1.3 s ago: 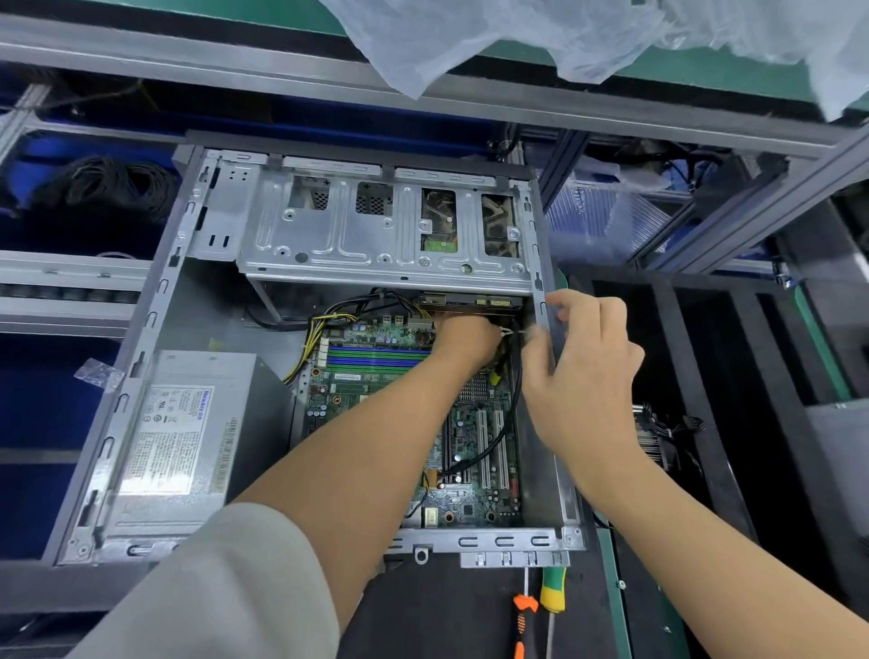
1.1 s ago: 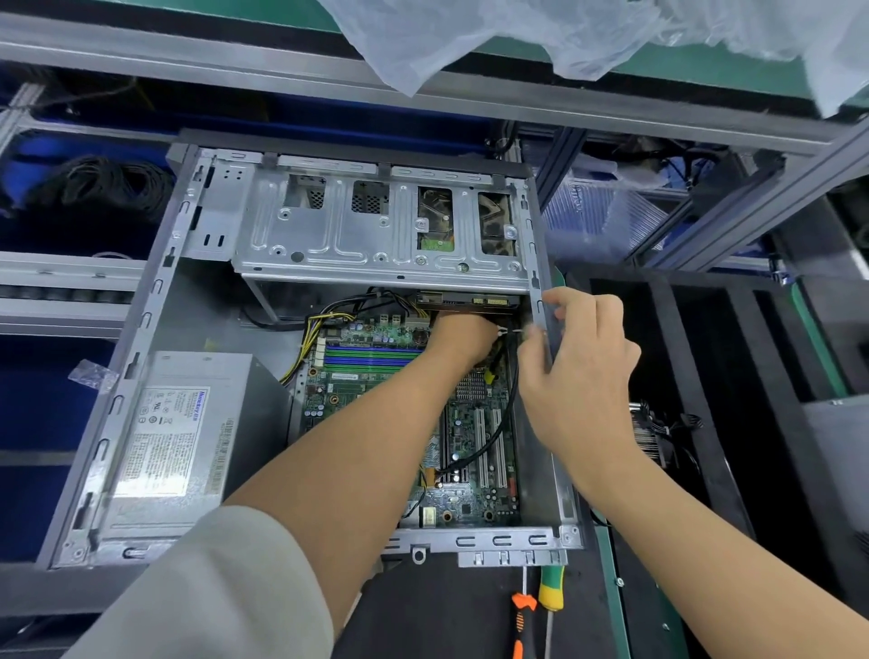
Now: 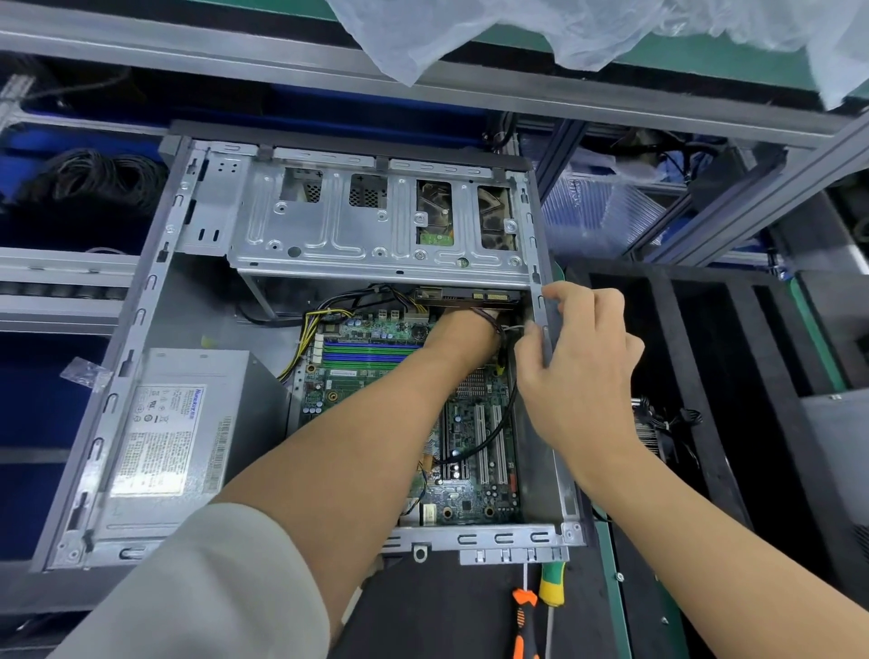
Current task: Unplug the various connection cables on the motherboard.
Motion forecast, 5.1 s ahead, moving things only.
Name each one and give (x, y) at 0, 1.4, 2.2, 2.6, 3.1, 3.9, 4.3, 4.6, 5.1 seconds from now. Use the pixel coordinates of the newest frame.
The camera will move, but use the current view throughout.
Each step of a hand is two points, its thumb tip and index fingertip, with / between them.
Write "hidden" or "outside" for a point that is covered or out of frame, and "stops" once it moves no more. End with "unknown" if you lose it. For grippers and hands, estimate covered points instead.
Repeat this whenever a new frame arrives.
left hand: (492, 327)/(489, 327) (408, 330)/(407, 315) (412, 316)/(391, 318) (398, 314)/(396, 324) (397, 318)/(396, 328) (391, 317)/(386, 330) (414, 315)/(389, 319) (329, 308)/(331, 310) (309, 304)/(308, 321)

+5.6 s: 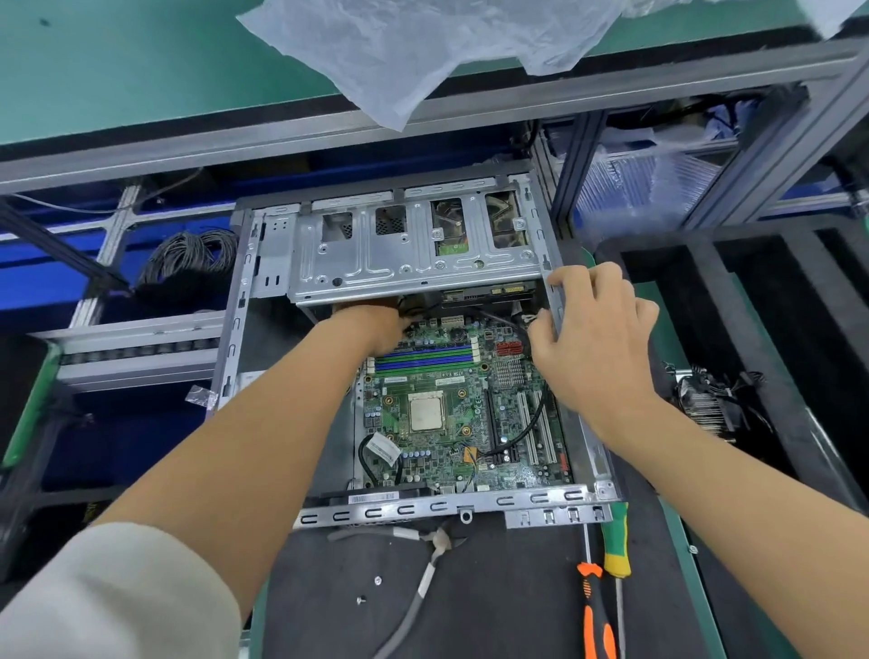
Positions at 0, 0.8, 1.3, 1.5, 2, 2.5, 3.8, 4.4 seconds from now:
left hand: (385, 321)/(395, 307) (455, 414)/(443, 414) (440, 424)/(433, 430) (436, 426)/(424, 433) (436, 425)/(425, 430) (437, 427)/(431, 429) (418, 411)/(417, 405) (412, 403)/(410, 393)
right hand: (548, 311)/(560, 285) (405, 356)/(396, 353) (386, 341)/(374, 329) (388, 338)/(370, 327) (377, 338)/(375, 330) (399, 332)/(370, 338) (451, 333)/(424, 332) (513, 465)/(520, 425)

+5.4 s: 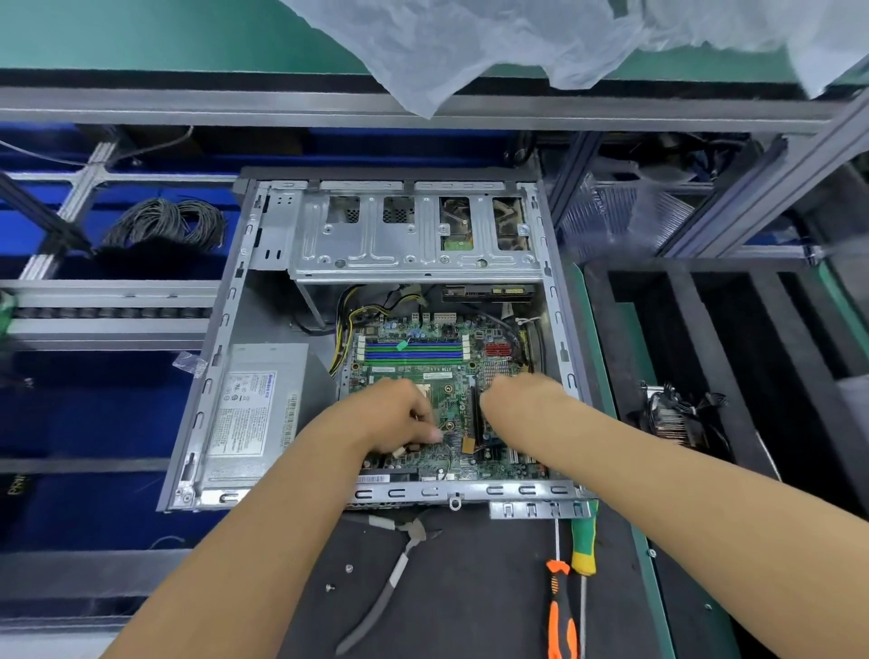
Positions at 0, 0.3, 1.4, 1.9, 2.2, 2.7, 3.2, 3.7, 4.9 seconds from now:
green RAM stick: (414, 349) (414, 349) (414, 349) (414, 349) (414, 349) (414, 349) (418, 347) (471, 350) (616, 447)
left hand: (439, 430)/(433, 437) (389, 361)/(405, 367) (351, 343)/(347, 344) unknown
right hand: (517, 414)/(502, 407) (492, 379)/(496, 373) (466, 333)/(473, 347) unknown

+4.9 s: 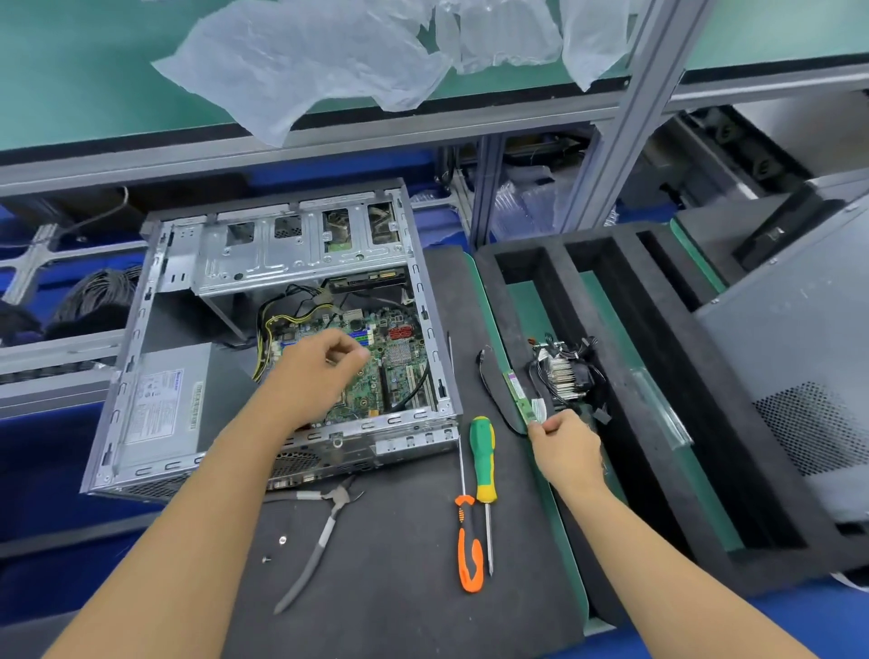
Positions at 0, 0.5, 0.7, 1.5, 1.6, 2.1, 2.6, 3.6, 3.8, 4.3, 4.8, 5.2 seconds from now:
square CPU chip: (327, 390) (327, 390) (327, 390) (327, 390) (327, 390) (327, 390) (327, 390) (327, 390) (327, 390) (326, 389) (308, 376) (327, 341)
left hand: (366, 348)/(363, 358) (288, 364)/(297, 371) (291, 365)/(302, 366) (325, 395)/(328, 369) (326, 390)/(330, 367) (320, 377)/(329, 366) (325, 407)/(321, 374) (326, 403)/(325, 373) (326, 407)/(326, 374) (322, 408)/(317, 384) (313, 396)/(307, 374) (346, 357)/(342, 329)
right hand: (536, 420)/(544, 431) (396, 315)/(396, 323) (350, 360)/(351, 357) (344, 396)/(343, 396) (345, 398)/(345, 392) (332, 399)/(342, 378) (344, 344)/(341, 345) (338, 351)/(342, 352) (337, 352)/(342, 351) (337, 353)/(342, 354) (334, 346)/(337, 346) (329, 326)/(351, 304)

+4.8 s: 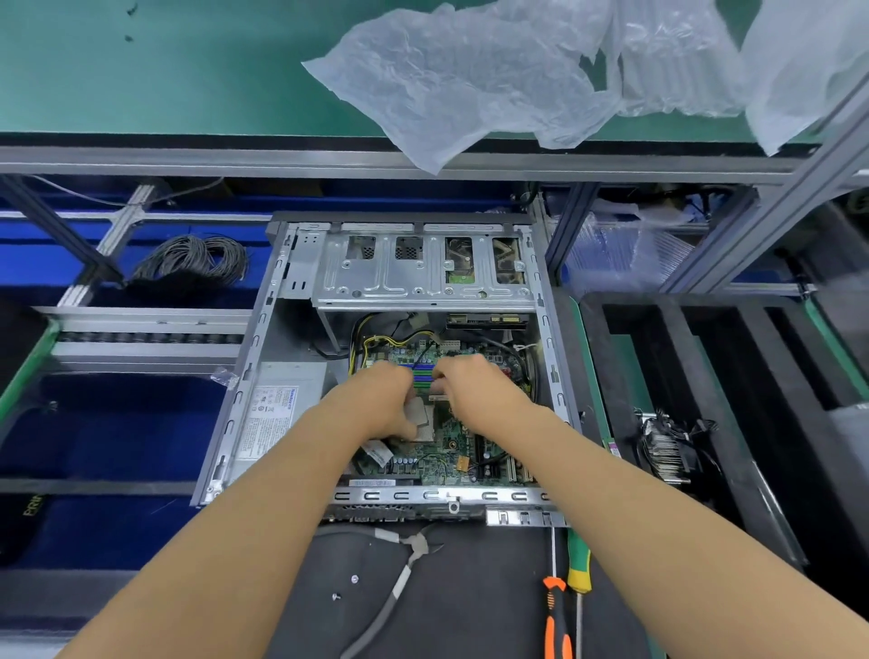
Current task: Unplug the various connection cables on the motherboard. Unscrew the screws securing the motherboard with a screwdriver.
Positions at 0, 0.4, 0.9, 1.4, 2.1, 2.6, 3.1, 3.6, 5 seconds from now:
square CPU chip: (415, 413) (478, 402) (723, 534) (704, 615) (716, 653) outside outside outside hidden
orange and black screwdriver: (554, 583) (554, 583) (554, 583) (554, 583) (556, 578) (572, 588) (651, 587) (647, 468) (570, 246)
left hand: (411, 431)/(406, 405) (483, 416)/(481, 382) (665, 485)/(665, 469) (589, 579)/(582, 589) (590, 579)/(560, 560) (587, 601)/(579, 586) (700, 594)/(649, 553) (573, 396)/(528, 377) (371, 335)/(343, 327)
right hand: (440, 381)/(440, 380) (470, 378)/(485, 352) (707, 505)/(707, 496) (701, 617)/(692, 602) (662, 615)/(657, 602) (593, 537)/(595, 515) (681, 501)/(660, 477) (677, 527)/(667, 485) (648, 193)/(650, 211)

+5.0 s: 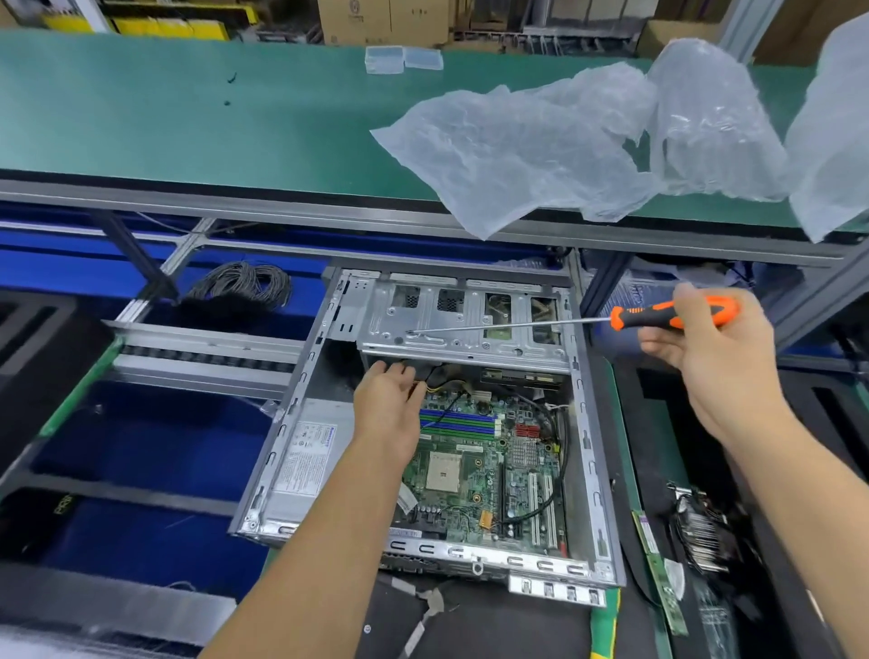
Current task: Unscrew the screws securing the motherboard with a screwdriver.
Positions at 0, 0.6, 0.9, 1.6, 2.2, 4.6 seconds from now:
orange and black screwdriver: (608, 319) (607, 307) (580, 285) (399, 253) (390, 271) (384, 272)
left hand: (408, 382)/(381, 371) (410, 374)/(385, 352) (411, 371)/(389, 348) (422, 424)/(404, 369) (434, 433)/(424, 394) (432, 432)/(424, 394)
right hand: (688, 279)/(690, 294) (689, 254)/(691, 270) (653, 221)/(668, 234) (371, 190)/(396, 171) (362, 216)/(380, 196) (340, 253)/(405, 231)

